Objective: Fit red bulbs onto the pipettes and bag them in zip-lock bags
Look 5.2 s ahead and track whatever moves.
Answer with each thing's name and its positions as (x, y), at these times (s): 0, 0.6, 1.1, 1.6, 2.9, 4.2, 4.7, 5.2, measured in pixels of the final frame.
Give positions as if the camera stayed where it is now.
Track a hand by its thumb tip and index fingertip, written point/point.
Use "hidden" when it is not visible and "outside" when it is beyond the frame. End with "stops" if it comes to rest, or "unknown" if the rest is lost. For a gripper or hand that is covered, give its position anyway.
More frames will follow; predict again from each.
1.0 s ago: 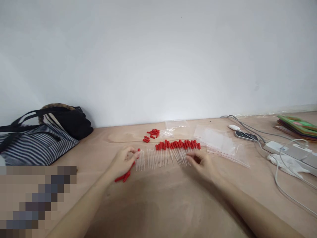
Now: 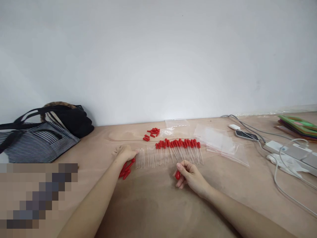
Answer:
red rubber bulb: (178, 175) (177, 165) (174, 171) (176, 174) (180, 170) (193, 142) (198, 143) (198, 144)
clear glass pipette: (138, 160) (146, 158) (165, 172) (169, 174) (170, 172) (197, 156) (203, 157) (202, 157)
right hand: (177, 163)/(179, 172) (176, 168)/(175, 168) (173, 175)/(172, 173) (173, 178)/(173, 178) (176, 175)/(174, 172) (194, 148)/(192, 150) (199, 148)/(199, 150) (198, 148)/(199, 152)

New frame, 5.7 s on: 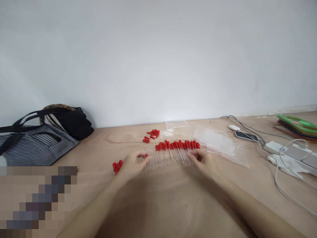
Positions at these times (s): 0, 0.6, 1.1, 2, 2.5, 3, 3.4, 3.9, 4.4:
red rubber bulb: (150, 165) (178, 173) (179, 171) (175, 172) (178, 174) (179, 177) (177, 178) (166, 161) (173, 152)
clear glass pipette: hidden hidden hidden (165, 172) (169, 174) (169, 176) (167, 178) (165, 181) (177, 172)
left hand: (150, 159)/(147, 163) (140, 156)/(135, 161) unknown
right hand: (189, 156)/(188, 158) (178, 166)/(179, 172) (176, 176)/(178, 177) (174, 177)/(171, 172) (176, 178)/(174, 173) (174, 181)/(172, 177) (171, 182)/(170, 178) (169, 180)/(174, 183) (175, 168)/(180, 176)

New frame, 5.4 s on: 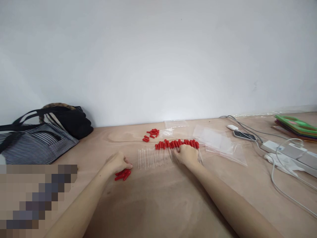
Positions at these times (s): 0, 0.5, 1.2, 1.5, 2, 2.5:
red rubber bulb: (148, 168) (161, 168) (171, 178) (171, 177) (173, 166) (174, 169)
clear glass pipette: (138, 159) (138, 159) (138, 160) (139, 158) (154, 174) (166, 172)
right hand: (176, 150)/(180, 154) (169, 178)/(167, 172) (169, 177)/(168, 174) (168, 178)/(168, 174) (175, 170)/(172, 170) (174, 173)/(170, 171)

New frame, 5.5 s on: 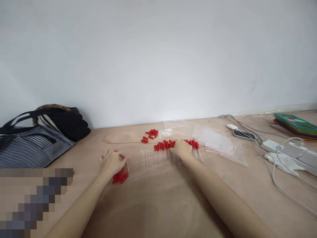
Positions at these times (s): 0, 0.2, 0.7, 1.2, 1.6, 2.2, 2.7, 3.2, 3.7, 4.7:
clear glass pipette: (128, 167) (131, 166) (139, 164) (147, 161) (170, 186) (180, 163) (172, 175) (172, 176) stops
red rubber bulb: (124, 163) (124, 163) (124, 163) (124, 163) (124, 163) (149, 157) (164, 175) (163, 177) (165, 177) (166, 177)
left hand: (128, 155)/(125, 159) (130, 159)/(125, 164) (129, 162)/(126, 162) (147, 161)/(146, 168) (156, 171)/(155, 172) (149, 160)/(149, 159) (165, 178)/(168, 176) (165, 178)/(169, 177) stops
right hand: (174, 149)/(176, 147) (172, 149)/(176, 147) (179, 158)/(183, 165) (171, 174)/(171, 175) (173, 172)/(171, 178) (180, 162)/(174, 166) (175, 178)/(171, 178) (178, 179)/(170, 178) (179, 180)/(169, 178) (179, 180)/(173, 181)

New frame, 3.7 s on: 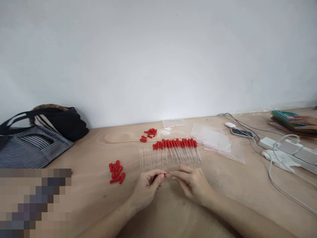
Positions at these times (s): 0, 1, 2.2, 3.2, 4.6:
red rubber bulb: (163, 175) (164, 176) (165, 176) (164, 178) (159, 168)
right hand: (177, 179)/(168, 176) (177, 178)/(171, 179) (176, 178)/(170, 177) (176, 180)/(172, 179) (169, 176)/(168, 183)

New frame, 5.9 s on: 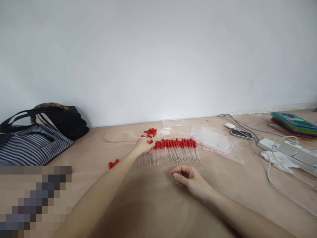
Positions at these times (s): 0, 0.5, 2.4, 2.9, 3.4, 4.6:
clear glass pipette: hidden hidden (174, 178) (175, 177) (174, 178) (174, 166)
red rubber bulb: hidden hidden hidden hidden (107, 168) (151, 169)
left hand: (157, 143)/(155, 147) (157, 146)/(156, 145) (142, 160)/(140, 160) (124, 162)/(116, 165) (112, 159)/(111, 165) (152, 165)/(151, 167)
right hand: (173, 174)/(172, 175) (172, 176)/(174, 177) (173, 176)/(170, 176) (172, 175)/(170, 174) (172, 176)/(170, 175) (174, 169)/(172, 168)

